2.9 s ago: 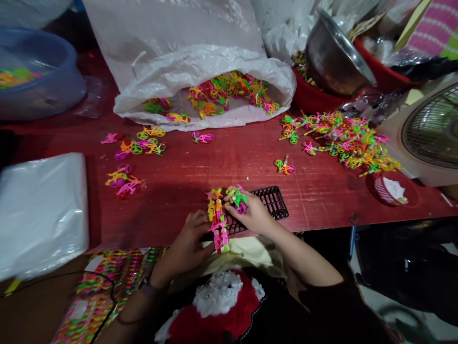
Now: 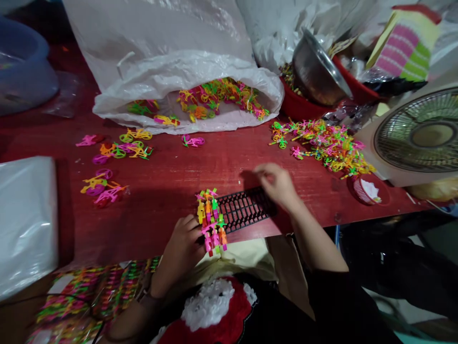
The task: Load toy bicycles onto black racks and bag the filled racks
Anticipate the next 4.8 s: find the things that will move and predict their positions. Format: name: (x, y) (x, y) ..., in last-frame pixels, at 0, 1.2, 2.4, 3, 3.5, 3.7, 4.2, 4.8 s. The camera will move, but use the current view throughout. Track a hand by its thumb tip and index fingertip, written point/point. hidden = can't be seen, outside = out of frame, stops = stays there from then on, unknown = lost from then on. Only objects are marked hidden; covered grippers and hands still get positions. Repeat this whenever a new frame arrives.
black plastic rack: (240, 211) (240, 218) (239, 216) (236, 218) (235, 221) (235, 223) (234, 223) (238, 221)
toy bicycle with orange rider: (223, 234) (221, 243) (221, 242) (221, 242) (221, 244) stops
toy bicycle with green rider: (279, 140) (258, 172) (226, 204) (215, 206) (216, 207) (216, 208) (215, 208) (222, 212)
small yellow toy wheel: hidden (231, 204) hidden hidden hidden hidden hidden (235, 176)
left hand: (204, 238)/(210, 241) (212, 238)/(216, 238) (210, 244)/(215, 236) stops
right hand: (262, 173)/(252, 171) (249, 184)/(252, 180) (228, 208)/(226, 210) (231, 201)/(214, 187) (228, 202)/(219, 200) (228, 202)/(222, 203) (230, 202)/(217, 196) (232, 184)/(233, 179)

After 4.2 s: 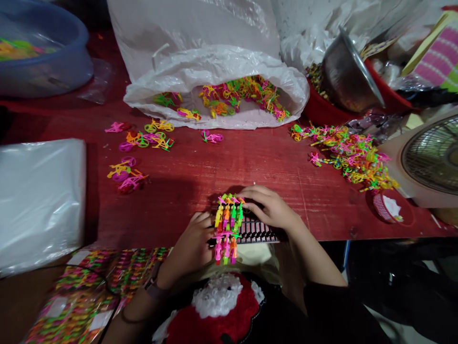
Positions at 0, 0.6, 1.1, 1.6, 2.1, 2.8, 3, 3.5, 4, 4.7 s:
black plastic rack: (247, 226) (251, 225) (252, 224) (254, 223) (250, 214) (251, 209) (250, 210) (249, 210) (249, 216) (252, 215)
toy bicycle with green rider: (233, 210) (230, 211) (229, 210) (230, 210) (226, 203) (226, 202) (226, 201) (226, 201) (225, 206) (227, 207)
toy bicycle with orange rider: (233, 247) (231, 247) (230, 248) (232, 246) (232, 236) (232, 235) (233, 235) (231, 234) (231, 238) (231, 242)
toy bicycle with green rider: (240, 212) (236, 213) (236, 212) (236, 212) (232, 204) (232, 203) (232, 202) (232, 202) (232, 207) (233, 209)
small yellow toy wheel: hidden (252, 179) (188, 184) stops
toy bicycle with green rider: hidden hidden hidden (284, 152) (283, 174) (248, 228) (245, 231) (238, 233) (238, 237) (238, 241)
toy bicycle with orange-yellow rider: hidden hidden hidden hidden (274, 171) (276, 172) (276, 172) (276, 172) (273, 174) (248, 206)
right hand: (248, 206)/(237, 198) (248, 186)/(250, 181) (295, 135)/(297, 126) (288, 148)/(285, 152) (281, 183)/(279, 183) (246, 229)/(237, 230) (247, 232)/(238, 233) (242, 230)/(235, 234) (283, 180)/(279, 181) (249, 212)/(243, 212)

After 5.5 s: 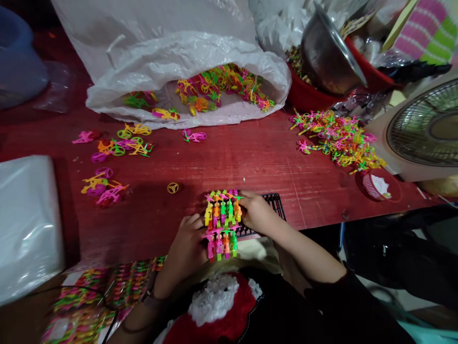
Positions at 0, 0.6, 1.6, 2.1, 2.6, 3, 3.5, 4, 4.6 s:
black plastic rack: (245, 216) (245, 216) (243, 211) (241, 206) (240, 200) stops
toy bicycle with green rider: (223, 207) (221, 204) (216, 202) (212, 199) stops
toy bicycle with orange rider: (226, 242) (223, 239) (221, 235) (222, 230) (222, 226) (224, 228) (224, 227) (225, 228) (226, 231)
toy bicycle with green rider: (230, 207) (227, 205) (222, 202) (219, 198) stops
toy bicycle with green rider: (233, 241) (231, 238) (229, 233) (229, 229) (229, 225) (231, 226) stops
toy bicycle with orange-yellow rider: (237, 207) (237, 206) (231, 203) (228, 198) stops
toy bicycle with pink rider: (304, 146) (304, 146) (307, 146) (273, 173) (242, 219) (237, 223) (238, 222) (240, 225) (241, 227)
left hand: (214, 239)/(217, 238) (215, 236)/(219, 236) (208, 238)/(218, 232) (210, 233)/(217, 228) (212, 232)/(218, 228) (214, 229)/(220, 226) stops
right hand: (241, 209)/(235, 212) (239, 205)/(238, 211) (314, 152)/(308, 146) (283, 180)/(284, 182) (243, 221)/(236, 224) (240, 221)/(236, 228) (245, 225)/(234, 209) (241, 218)/(232, 211) (245, 217)/(234, 215)

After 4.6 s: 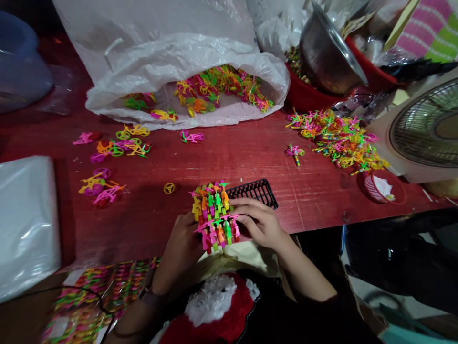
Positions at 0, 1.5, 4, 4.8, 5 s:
black plastic rack: (236, 202) (238, 213) stops
toy bicycle with orange rider: (221, 232) (218, 240) (215, 239) (210, 236) (212, 236)
toy bicycle with green rider: (228, 230) (225, 239) (222, 237) (218, 234) (219, 234)
toy bicycle with pink rider: (235, 228) (234, 238) stops
pink and green toy bicycle: (295, 152) (238, 199) (230, 202) (226, 200) (227, 199)
pink toy bicycle with green handlebars: hidden hidden hidden (281, 176) (268, 188)
left hand: (209, 230)/(216, 227) (210, 237)/(211, 239) (204, 237)/(209, 233) stops
right hand: (239, 219)/(228, 217) (242, 206)/(233, 207) (289, 173)/(284, 160) (309, 194)/(308, 189) (330, 202)/(332, 196)

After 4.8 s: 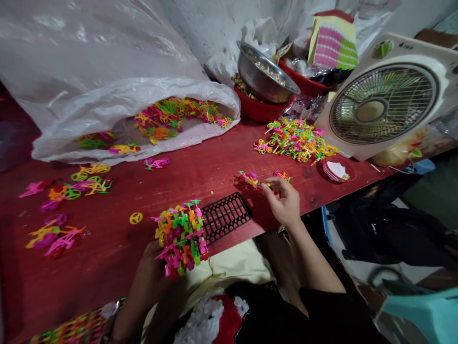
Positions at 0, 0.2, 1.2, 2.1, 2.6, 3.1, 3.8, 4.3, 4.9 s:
toy bicycle with orange rider: (186, 254) (187, 254) (187, 253) (192, 255) (200, 248) (191, 254) stops
toy bicycle with green rider: (195, 250) (196, 250) (195, 249) (200, 251) (208, 244) (200, 250) stops
toy bicycle with pink rider: (203, 247) (203, 246) (203, 246) (207, 247) (211, 240) (206, 245) stops
pink toy bicycle with green handlebars: (248, 180) (239, 193) stops
pink toy bicycle with yellow rider: hidden (270, 183) (263, 183) (215, 233) (211, 238) (200, 237) (207, 239) (209, 240) (209, 243)
right hand: (264, 188)/(264, 184) (282, 190)/(285, 185) (264, 191)/(264, 190) (214, 243)/(210, 243) (221, 234)/(211, 219) (209, 225)/(197, 228) (210, 236)/(208, 239) (214, 233)/(212, 241) (246, 194)/(236, 190)

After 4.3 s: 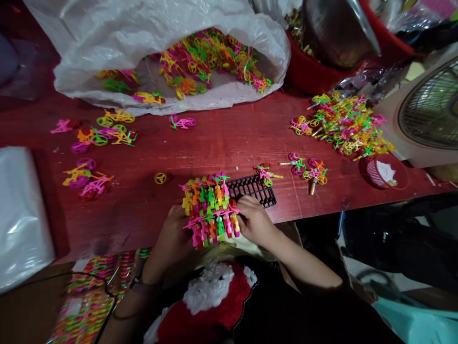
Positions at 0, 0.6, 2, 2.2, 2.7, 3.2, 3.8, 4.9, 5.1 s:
black plastic rack: (232, 197) (231, 202) (235, 200) (235, 200) (236, 199) (238, 205) (235, 198) stops
pink toy bicycle with green handlebars: (266, 175) (265, 177) (234, 190) (233, 190) (232, 191) (229, 189) (229, 184) stops
pink toy bicycle with yellow rider: (235, 222) (233, 224) (233, 225) (233, 225) (234, 230) (234, 232) (233, 224) hidden hidden
purple and green toy bicycle: (296, 163) (296, 163) (296, 163) (296, 163) (296, 163) (296, 163) (284, 179) (235, 221) (234, 220)
left hand: (206, 225)/(207, 225) (205, 229)/(205, 226) (170, 231)/(172, 223) (223, 228)/(230, 213) (235, 215)/(235, 215) (237, 215)/(239, 213) (235, 211)/(236, 208) (241, 211)/(246, 207) (240, 211)/(244, 207)
right hand: (237, 213)/(234, 220) (277, 179)/(266, 172) (238, 198)/(228, 192) (237, 198)/(228, 194) (236, 193)/(227, 192) (250, 181)/(242, 179) (291, 187)/(289, 184) (236, 212)/(231, 216) (240, 212)/(236, 211)

